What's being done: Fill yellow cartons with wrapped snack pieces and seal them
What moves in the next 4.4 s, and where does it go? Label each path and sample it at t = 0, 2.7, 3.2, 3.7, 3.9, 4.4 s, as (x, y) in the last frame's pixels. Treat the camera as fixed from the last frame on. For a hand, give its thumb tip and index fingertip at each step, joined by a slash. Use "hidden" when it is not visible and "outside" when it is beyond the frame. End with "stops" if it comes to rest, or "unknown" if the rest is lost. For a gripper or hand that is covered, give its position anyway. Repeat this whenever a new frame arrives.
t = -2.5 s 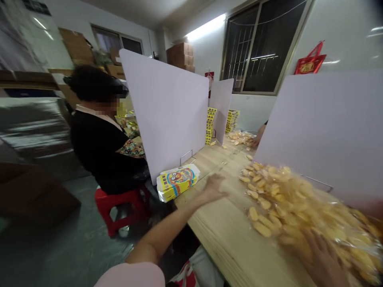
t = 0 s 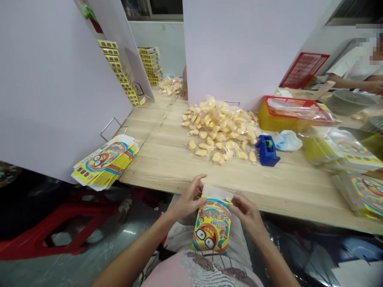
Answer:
yellow cartoon carton: (213, 224) hidden (215, 205) (207, 195) (202, 196) (203, 208)
right hand: (229, 205)/(227, 195) (271, 152)/(269, 154) (273, 149)/(273, 153) (273, 161)/(268, 164) (274, 163)/(271, 168) (231, 194)/(233, 199)

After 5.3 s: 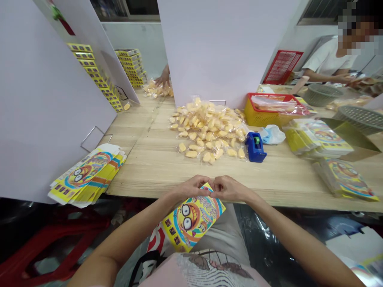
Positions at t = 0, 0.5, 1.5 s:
yellow cartoon carton: (193, 217) (197, 219) (155, 147)
yellow cartoon carton: (87, 171) (87, 171) (83, 181)
left hand: (212, 196)/(214, 191) (209, 202)/(213, 196) (101, 177)/(89, 163)
right hand: (211, 196)/(219, 194) (215, 198)/(206, 200) (160, 160)/(155, 157)

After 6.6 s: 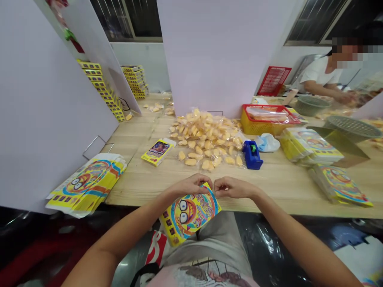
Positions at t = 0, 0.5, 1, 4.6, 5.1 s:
yellow cartoon carton: (190, 212) (189, 219) (183, 214) (161, 142) (161, 142)
yellow cartoon carton: (87, 180) (87, 180) (87, 180) (213, 205) (210, 211)
left hand: (210, 194)/(212, 192) (210, 195)/(211, 192) (194, 190)/(195, 185) unknown
right hand: (216, 195)/(220, 198) (207, 198)/(216, 197) unknown

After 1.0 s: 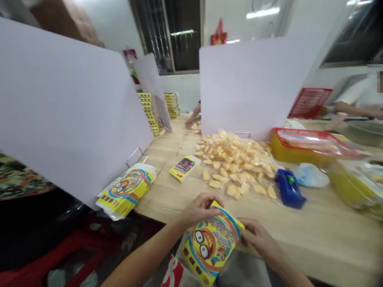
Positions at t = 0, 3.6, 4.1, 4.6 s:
yellow cartoon carton: (212, 242) (190, 161) stops
yellow cartoon carton: (126, 187) (241, 239) (237, 245) (233, 252)

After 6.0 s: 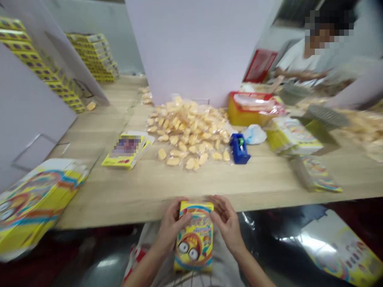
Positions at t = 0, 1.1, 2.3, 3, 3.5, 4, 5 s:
yellow cartoon carton: (194, 236) (175, 217) (168, 255) (128, 184) (115, 154) (119, 147) (119, 147)
yellow cartoon carton: (35, 199) (35, 199) (35, 199) (35, 199) outside outside (185, 243)
left hand: (191, 216)/(187, 203) (178, 200)/(178, 194) (184, 221)/(190, 210) (61, 205)/(55, 173) (51, 209)/(22, 194) (67, 218)/(28, 187) (179, 224)/(180, 223)

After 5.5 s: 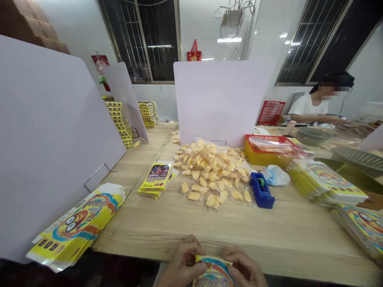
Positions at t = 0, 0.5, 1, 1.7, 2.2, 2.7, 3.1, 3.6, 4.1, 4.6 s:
yellow cartoon carton: (213, 274) (213, 277) outside outside (196, 251) (195, 253) (192, 278) outside outside (177, 198)
left hand: (205, 263)/(205, 260) (201, 266)/(205, 256) (211, 257)/(210, 259) (210, 257)/(209, 250) (197, 232)/(194, 222) (197, 233)/(196, 226) (206, 237)/(205, 232) (214, 251)/(217, 246) (210, 264)/(215, 256) (117, 209)/(111, 193)
right hand: (230, 265)/(224, 265) (224, 268)/(226, 268) (229, 258)/(233, 268) (236, 267)/(236, 241) (268, 190)/(269, 195) (272, 197)/(268, 200) (266, 208)/(265, 212) (215, 255)/(223, 258) (219, 261)/(214, 269) (191, 208)/(187, 192)

